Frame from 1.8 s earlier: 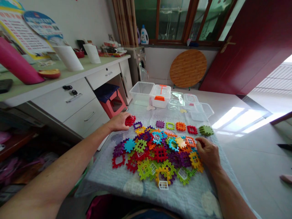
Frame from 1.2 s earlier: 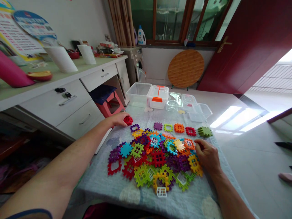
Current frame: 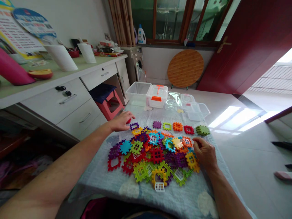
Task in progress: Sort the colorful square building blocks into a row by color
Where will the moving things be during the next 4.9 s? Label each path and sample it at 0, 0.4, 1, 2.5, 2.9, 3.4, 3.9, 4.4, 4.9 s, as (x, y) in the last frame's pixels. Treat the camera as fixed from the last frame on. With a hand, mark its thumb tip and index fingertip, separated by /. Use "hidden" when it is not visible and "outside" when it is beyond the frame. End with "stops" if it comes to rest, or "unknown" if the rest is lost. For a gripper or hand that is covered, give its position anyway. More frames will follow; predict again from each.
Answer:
purple square frame blocks: (134, 126) (136, 126) (130, 131) hidden (141, 133) (131, 129) stops
left hand: (129, 126)/(135, 120) (132, 130)/(134, 129) (126, 134)/(130, 133) (131, 130)/(132, 127) (144, 142)/(145, 132) (130, 126)/(132, 123) (130, 125)/(131, 123) (133, 133)/(132, 127) (134, 134)/(133, 124)

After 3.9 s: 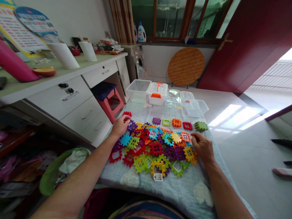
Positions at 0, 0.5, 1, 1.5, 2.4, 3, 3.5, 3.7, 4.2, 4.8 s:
purple square frame blocks: (131, 125) (132, 126) (133, 126) (134, 124) (133, 126) (134, 125) (137, 117) (144, 113) (147, 115) (147, 118)
left hand: (130, 120)/(131, 120) (134, 129)/(132, 123) (134, 129)/(133, 120) (136, 127)/(134, 120) (132, 132)/(135, 120) (134, 130)/(136, 122) (139, 123)/(139, 116) (142, 117)/(146, 112) (147, 120)/(146, 113) (144, 122)/(150, 117)

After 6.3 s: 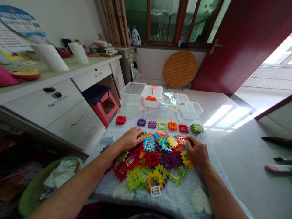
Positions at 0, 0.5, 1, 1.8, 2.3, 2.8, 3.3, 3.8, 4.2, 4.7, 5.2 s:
solid yellow square block: (172, 142) (172, 142) (172, 142) (172, 142) (172, 142) (173, 142) (190, 132) (186, 144) (185, 155) (190, 153) (187, 157)
left hand: (146, 138)/(146, 135) (138, 126)/(145, 118) (140, 126)/(145, 120) (116, 142)/(118, 138) (115, 141)/(115, 137) (118, 141)/(119, 139) stops
right hand: (187, 141)/(184, 141) (188, 141)/(185, 141) (189, 141)/(185, 141) (185, 141)/(183, 142) (184, 141)/(180, 139) (175, 145)/(169, 137) (191, 133)/(187, 130) (189, 145)/(181, 141) (188, 163)/(181, 147) (193, 159)/(185, 143) (192, 164)/(181, 150)

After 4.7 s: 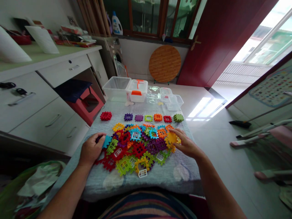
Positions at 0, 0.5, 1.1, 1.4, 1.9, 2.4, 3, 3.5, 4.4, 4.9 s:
solid yellow square block: (172, 138) (169, 141) (144, 132) (138, 136) (138, 134) (128, 122) (119, 117) stops
left hand: (104, 136)/(105, 135) (104, 136)/(105, 135) (111, 134)/(110, 128) (139, 145)/(138, 128) (136, 139)/(139, 128) (127, 127)/(128, 119) (118, 121)/(119, 115) (117, 121)/(120, 116) (118, 119)/(121, 109) (101, 136)/(100, 133)
right hand: (174, 142)/(168, 130) (173, 146)/(164, 137) (146, 138)/(142, 124) (140, 141)/(136, 125) (141, 140)/(138, 127) (147, 132)/(146, 116) (179, 130)/(179, 127) (181, 130)/(182, 127) (179, 132)/(178, 129) (180, 132)/(179, 128)

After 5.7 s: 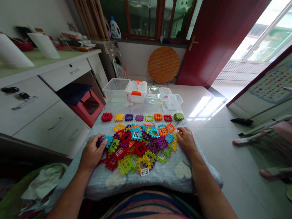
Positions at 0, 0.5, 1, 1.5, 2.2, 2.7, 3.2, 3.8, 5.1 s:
left hand: (106, 139)/(105, 136) (104, 145)/(106, 136) (105, 146)/(108, 137) (107, 144)/(107, 136) (105, 127)/(105, 126) (107, 129)/(106, 127) stops
right hand: (178, 133)/(176, 130) (177, 133)/(175, 131) (170, 138)/(161, 131) (170, 130)/(167, 126) (175, 125)/(176, 121) (170, 134)/(163, 127) (169, 129)/(165, 127) (176, 124)/(175, 121) (172, 127)/(170, 123)

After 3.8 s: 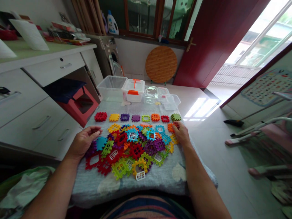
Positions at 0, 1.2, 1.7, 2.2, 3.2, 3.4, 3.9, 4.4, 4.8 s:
stack of red square blocks: (101, 116) (101, 116) (101, 116) (101, 116) (103, 117) (103, 117) (144, 130) (147, 133) (148, 129)
orange block with white window: (172, 128) (170, 126) (155, 115) stops
left hand: (101, 132)/(100, 129) (101, 132)/(100, 129) (101, 132)/(100, 129) (101, 132)/(101, 129) (100, 121)/(104, 117) (101, 121)/(104, 118) (142, 137)/(152, 122) (141, 138)/(154, 115) (145, 138)/(150, 112)
right hand: (174, 125)/(173, 123) (170, 129)/(168, 124) (155, 120)/(153, 114) (155, 120)/(151, 114) (172, 132)/(171, 128) (172, 132)/(171, 128) (151, 138)/(152, 119) (148, 138)/(143, 130) (151, 136)/(147, 127)

